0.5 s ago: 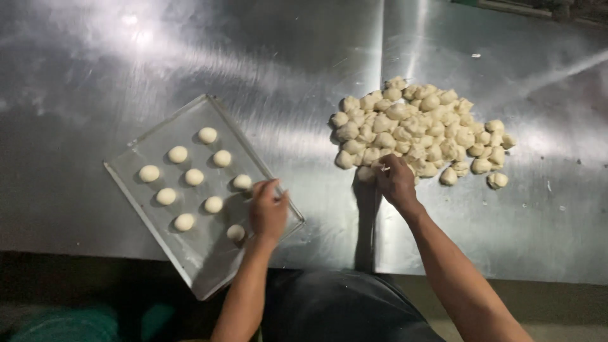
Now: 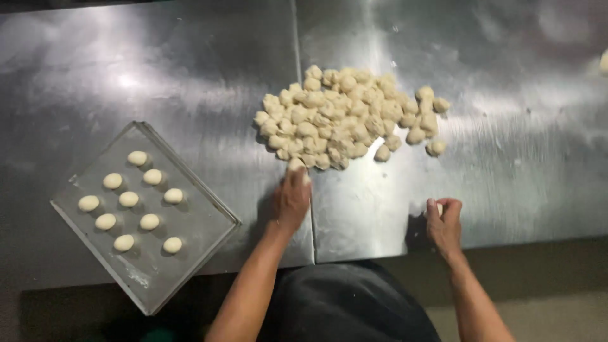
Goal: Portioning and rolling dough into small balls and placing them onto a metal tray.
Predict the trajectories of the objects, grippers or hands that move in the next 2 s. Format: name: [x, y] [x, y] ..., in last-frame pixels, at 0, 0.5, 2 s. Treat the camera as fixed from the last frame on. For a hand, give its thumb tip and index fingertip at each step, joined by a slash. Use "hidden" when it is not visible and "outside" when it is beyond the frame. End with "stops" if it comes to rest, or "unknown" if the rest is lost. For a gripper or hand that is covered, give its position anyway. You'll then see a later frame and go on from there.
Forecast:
left hand: [309, 184]/[303, 170] [383, 191]/[376, 187] [363, 183]/[365, 177]
right hand: [431, 202]/[439, 204] [423, 178]/[431, 175] [426, 176]/[428, 165]

